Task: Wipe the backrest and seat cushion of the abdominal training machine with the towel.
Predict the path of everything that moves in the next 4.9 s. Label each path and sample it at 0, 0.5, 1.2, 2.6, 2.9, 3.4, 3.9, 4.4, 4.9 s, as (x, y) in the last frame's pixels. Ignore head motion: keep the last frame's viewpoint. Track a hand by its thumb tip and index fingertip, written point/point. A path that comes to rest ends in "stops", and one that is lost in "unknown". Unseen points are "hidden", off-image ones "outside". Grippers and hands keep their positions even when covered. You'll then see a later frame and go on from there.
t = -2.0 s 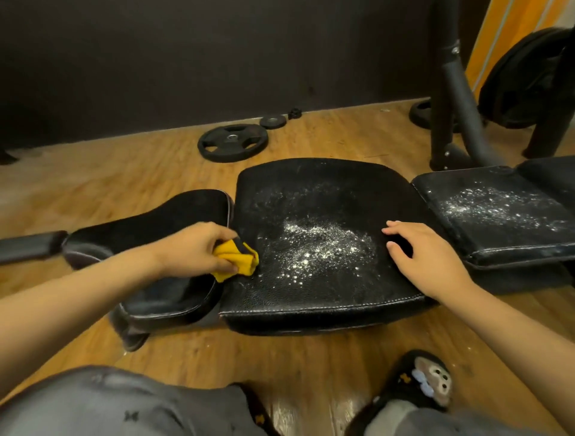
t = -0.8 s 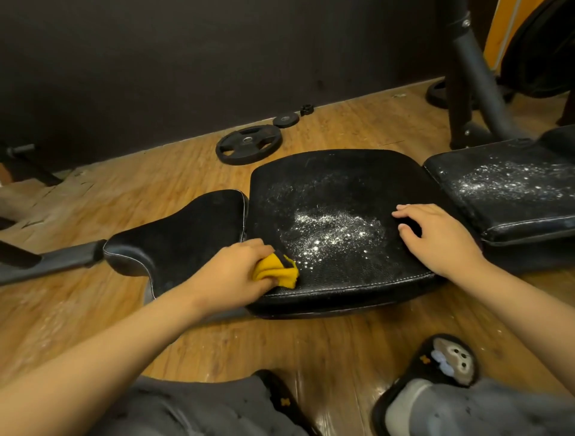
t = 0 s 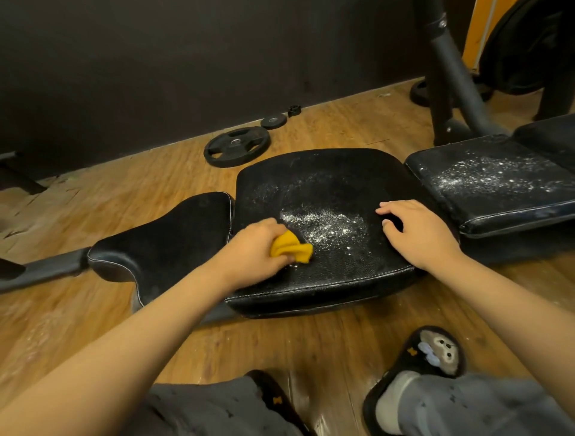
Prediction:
yellow and dark gray towel: (291, 248) (288, 200) (320, 248) (364, 190) (374, 256) (384, 195) (365, 252) (224, 281) (286, 273)
left hand: (294, 260)/(282, 253) (291, 211)/(282, 201) (325, 259)/(322, 245) (364, 202)/(363, 193) (380, 270)/(381, 256) (383, 205)/(385, 190) (369, 265)/(375, 251) (241, 295)/(232, 281) (295, 284)/(283, 279)
right hand: (386, 219)/(377, 208) (387, 218)/(378, 207) (387, 218)/(378, 207) (408, 210)/(392, 206) (412, 214)/(391, 210) (444, 230)/(419, 222) (429, 229)/(419, 222) (391, 242)/(383, 238) (391, 244)/(383, 238)

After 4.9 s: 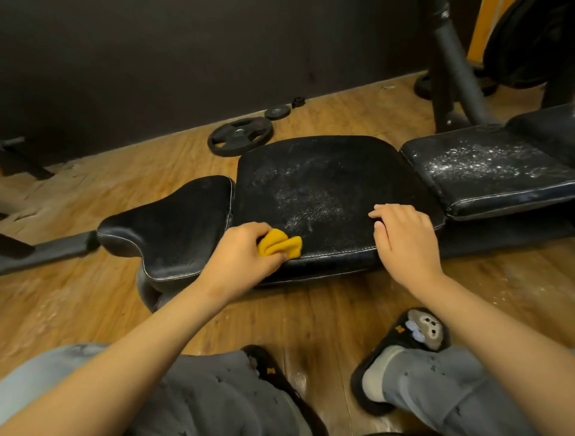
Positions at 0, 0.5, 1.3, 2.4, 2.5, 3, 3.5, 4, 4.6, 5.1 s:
yellow and dark gray towel: (279, 245) (308, 218) (292, 190) (314, 129) (300, 138) (296, 130) (267, 150) (243, 180) (226, 173) (214, 165)
left hand: (288, 254)/(277, 250) (315, 229)/(311, 209) (283, 183)/(277, 169) (266, 196)/(265, 195) (267, 196)/(266, 196) (261, 196)/(262, 198) (246, 198)/(247, 193) (248, 208)/(234, 194) (243, 209)/(236, 198) (243, 210)/(237, 199)
right hand: (379, 222)/(372, 217) (305, 212)/(304, 214) (283, 194)/(285, 181) (312, 138)/(320, 130) (300, 145)/(310, 136) (296, 136)/(303, 126) (267, 157)/(272, 147) (244, 187)/(248, 175) (223, 182)/(232, 170) (216, 169)/(216, 155)

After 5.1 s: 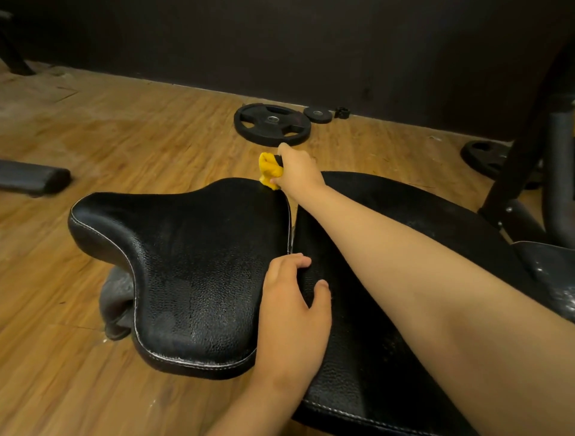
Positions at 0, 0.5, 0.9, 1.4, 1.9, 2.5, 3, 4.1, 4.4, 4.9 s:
yellow and dark gray towel: (270, 170) (335, 221) (426, 214) (394, 210) (383, 227) (376, 190) (444, 215) (461, 225) (463, 263) (477, 277)
left hand: (322, 277)/(317, 255) (320, 278)/(313, 258) (329, 281)/(319, 260) (338, 283)/(324, 260) (335, 283)/(326, 261) (332, 284)/(325, 265) stops
right hand: (271, 177)/(277, 158) (330, 237)/(345, 220) (419, 226)/(432, 211) (387, 222)/(398, 210) (380, 231)/(397, 230) (372, 194)/(384, 190) (436, 224)/(452, 215) (451, 232)/(466, 227) (451, 273)/(466, 269) (462, 288)/(482, 285)

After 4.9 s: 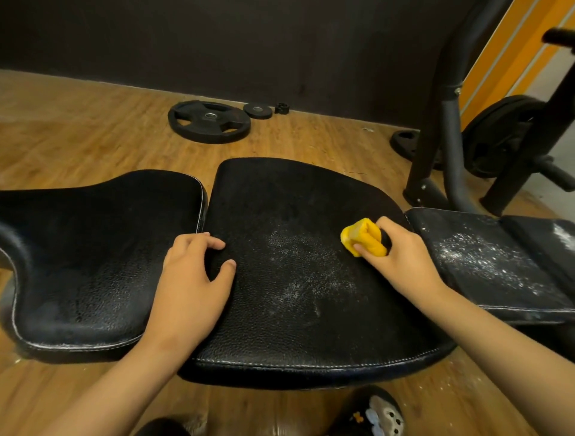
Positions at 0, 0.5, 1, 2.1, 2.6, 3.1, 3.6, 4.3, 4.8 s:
yellow and dark gray towel: (364, 237) (350, 239) (342, 227) (281, 254) (274, 254) (250, 246) (217, 229) (236, 266) (277, 301)
left hand: (231, 258)/(226, 242) (230, 258)/(223, 242) (220, 302)/(232, 293) (223, 299)/(232, 293) (223, 299)/(231, 295) (205, 308)/(198, 287) (203, 316)/(187, 291) (203, 316)/(190, 290) (232, 324)/(189, 291)
right hand: (353, 248)/(369, 244) (344, 249)/(359, 244) (336, 234)/(350, 227) (273, 264)/(293, 260) (265, 260)/(288, 258) (246, 256)/(263, 247) (211, 242)/(225, 230) (229, 281)/(246, 267) (263, 314)/(287, 308)

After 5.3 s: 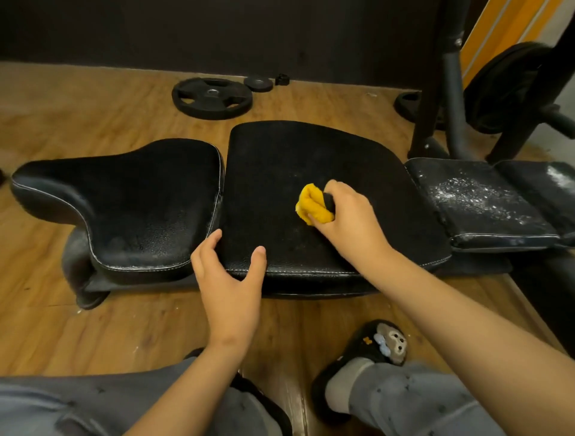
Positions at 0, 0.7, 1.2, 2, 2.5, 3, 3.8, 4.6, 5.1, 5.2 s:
yellow and dark gray towel: (314, 204) (332, 209) (297, 210) (338, 200) (342, 213) (372, 244) (362, 200) (398, 185) (379, 199) (368, 187)
left hand: (258, 247)/(221, 225) (257, 245)/(221, 225) (257, 245)/(221, 225) (262, 244)/(251, 223) (258, 246)/(256, 229) (259, 247)/(257, 227) (271, 229)/(271, 227) stops
right hand: (306, 205)/(326, 207) (312, 226)/(332, 205) (287, 222)/(301, 205) (322, 212)/(338, 187) (326, 225)/(338, 212) (356, 253)/(374, 247) (350, 210)/(368, 194) (387, 193)/(401, 193) (365, 210)/(377, 199) (357, 196)/(369, 191)

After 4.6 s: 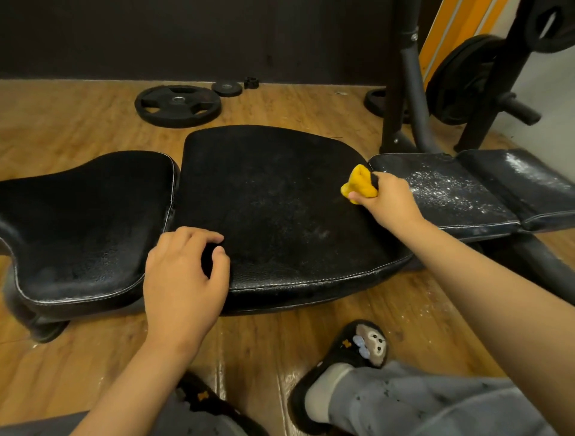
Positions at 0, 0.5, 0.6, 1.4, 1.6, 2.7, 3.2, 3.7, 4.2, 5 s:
yellow and dark gray towel: (359, 183) (339, 200) (328, 188) (302, 162) (322, 163) (200, 236) (356, 200) (326, 257) outside (471, 238)
left hand: (218, 244)/(223, 237) (217, 243)/(222, 238) (216, 243)/(222, 238) (218, 244)/(223, 237) (217, 242)/(224, 237) (187, 262)/(186, 239) (184, 267)/(183, 240) (198, 243)/(195, 220) (390, 195)/(400, 180) (439, 222)/(445, 216)
right hand: (349, 193)/(363, 191) (326, 212)/(338, 200) (317, 199)/(330, 192) (291, 167)/(308, 163) (311, 167)/(330, 154) (188, 239)/(193, 224) (351, 202)/(358, 193) (315, 258)/(319, 246) (562, 211)/(571, 203) (466, 242)/(480, 227)

